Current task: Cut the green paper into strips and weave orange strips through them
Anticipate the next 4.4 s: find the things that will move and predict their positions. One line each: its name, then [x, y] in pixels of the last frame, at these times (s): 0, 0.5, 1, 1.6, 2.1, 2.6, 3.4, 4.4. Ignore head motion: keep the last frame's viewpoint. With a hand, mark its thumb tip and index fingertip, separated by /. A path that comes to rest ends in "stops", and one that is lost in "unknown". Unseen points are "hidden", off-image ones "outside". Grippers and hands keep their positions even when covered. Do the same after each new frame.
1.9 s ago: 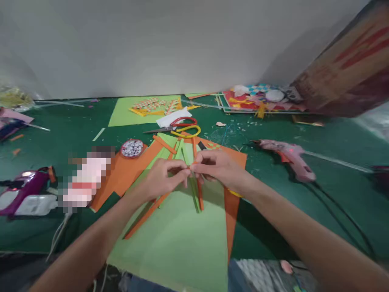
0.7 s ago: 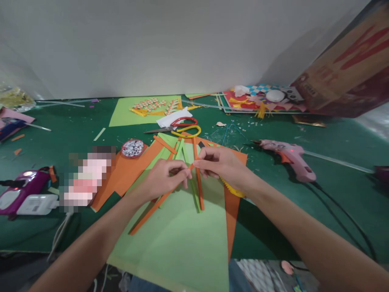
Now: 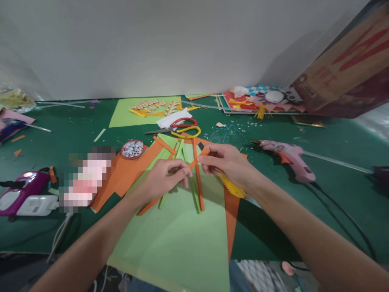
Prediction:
orange paper strip: [174, 181] [183, 173] [188, 167] [200, 158] [210, 148] [225, 135] [199, 154] [183, 170]
left hand: [187, 171]/[189, 180] [188, 170]/[189, 179] [189, 170]/[190, 181] [188, 171]/[191, 180] [188, 170]/[190, 179] [185, 167]/[186, 178] [172, 156]/[168, 161] [172, 161]/[176, 157]
right hand: [193, 159]/[204, 165] [193, 161]/[203, 171] [189, 165]/[200, 175] [192, 162]/[201, 171] [194, 158]/[200, 168] [210, 144]/[225, 156] [193, 161]/[208, 171] [183, 178]/[181, 171]

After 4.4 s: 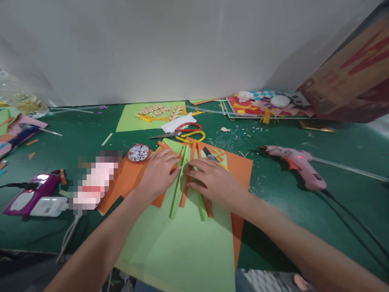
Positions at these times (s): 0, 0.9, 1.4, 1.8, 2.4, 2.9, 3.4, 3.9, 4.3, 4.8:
orange paper strip: [188, 174] [190, 186] [199, 184] [199, 184] [199, 184] [199, 184] [199, 184] [199, 184] [199, 184] [204, 186]
green paper strip: [180, 181] [171, 162] [163, 162] [163, 163] [171, 174] [173, 179] [174, 176] [165, 190] [170, 192] [167, 193]
green paper strip: [198, 187] [196, 199] [200, 193] [201, 191] [201, 191] [201, 191] [201, 191] [201, 191] [201, 191] [208, 193]
left hand: [178, 165]/[182, 162] [172, 149]/[170, 156] [167, 143]/[161, 146] [169, 147]/[164, 145] [169, 157]/[174, 154] [176, 163]/[179, 152] [173, 163]/[180, 155] [173, 164]/[181, 156] [181, 169]/[183, 157] [180, 165]/[177, 154]
right hand: [188, 183]/[186, 176] [189, 182]/[184, 174] [184, 187]/[181, 183] [181, 191]/[177, 185] [185, 182]/[180, 176] [183, 183]/[178, 171] [183, 184]/[176, 170] [192, 171]/[187, 170] [197, 169]/[189, 167] [193, 179]/[192, 184]

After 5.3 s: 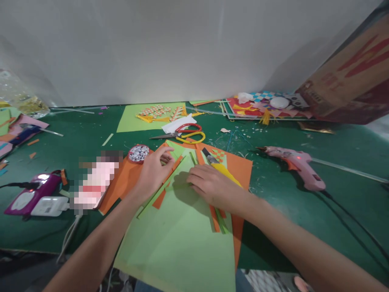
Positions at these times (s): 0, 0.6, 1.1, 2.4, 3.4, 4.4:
green paper strip: [162, 188] [166, 188] [169, 179] [183, 180] [178, 183] [185, 176]
left hand: [172, 160]/[174, 151] [178, 163]/[180, 157] [180, 163]/[182, 154] [194, 174]/[193, 169] [195, 167]/[195, 179] [193, 167]/[196, 182]
right hand: [192, 181]/[189, 187] [209, 151]/[212, 154] [205, 153]/[208, 142] [188, 167]/[204, 179] [204, 154]/[208, 159] [196, 161]/[204, 169]

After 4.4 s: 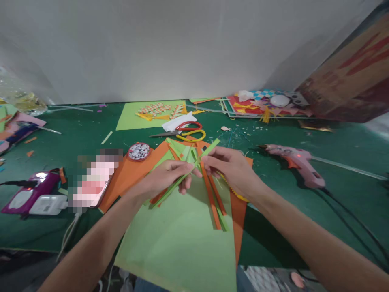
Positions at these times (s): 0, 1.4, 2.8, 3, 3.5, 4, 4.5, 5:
green paper strip: [187, 173] [183, 176] [185, 159] [185, 160] [163, 145] [188, 175] [201, 159] [199, 163]
left hand: [195, 164]/[198, 180] [186, 153]/[181, 161] [193, 155]/[183, 163] [191, 156]/[183, 163] [167, 135]/[161, 144] [193, 164]/[198, 169] [192, 158]/[189, 167] [196, 166]/[192, 176]
right hand: [198, 158]/[206, 166] [186, 186]/[189, 189] [180, 177]/[193, 184] [180, 178]/[191, 185] [180, 195]/[187, 200] [195, 158]/[194, 173] [199, 155]/[209, 170] [196, 158]/[208, 171]

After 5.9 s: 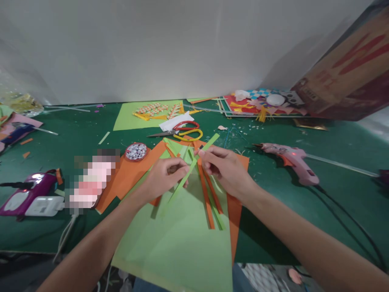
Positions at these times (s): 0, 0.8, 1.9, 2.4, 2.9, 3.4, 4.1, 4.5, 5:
green paper strip: [190, 170] [179, 181] [171, 198] [182, 178] [189, 164] [213, 146] [216, 141] [227, 135] [251, 121]
left hand: [189, 168]/[186, 178] [189, 175]/[184, 183] [194, 171]/[188, 182] [189, 169]/[187, 180] [190, 168]/[187, 177] [190, 169]/[187, 179] [189, 169]/[187, 179] [188, 167]/[187, 176] [181, 158]/[181, 167]
right hand: [198, 151]/[206, 164] [199, 150]/[204, 161] [188, 161]/[200, 170] [187, 164]/[198, 171] [193, 158]/[200, 165] [202, 150]/[215, 160] [194, 157]/[208, 168] [207, 147]/[221, 159] [233, 125]/[245, 139]

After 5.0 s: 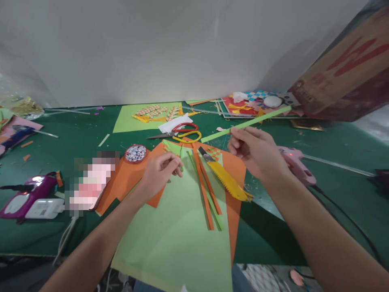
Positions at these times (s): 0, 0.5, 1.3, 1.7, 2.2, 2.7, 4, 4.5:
orange paper strip: [203, 189] [203, 189] [207, 189] [213, 190] [215, 184] [203, 186] [173, 196] [173, 195]
green paper strip: [246, 124] [200, 153] [178, 165] [179, 165] [175, 165] [178, 162] stops
left hand: [179, 160]/[180, 169] [191, 169]/[186, 178] [175, 171]/[167, 177] [180, 162]/[176, 167] [173, 166]/[177, 159] [188, 162]/[184, 171] [188, 167]/[190, 167] [195, 184]/[198, 167]
right hand: [229, 128]/[242, 141] [188, 168]/[203, 177] [195, 169]/[200, 169] [196, 170]/[201, 173] [201, 163]/[205, 171] [192, 167]/[199, 174] [193, 173]/[190, 171] [201, 162]/[194, 166]

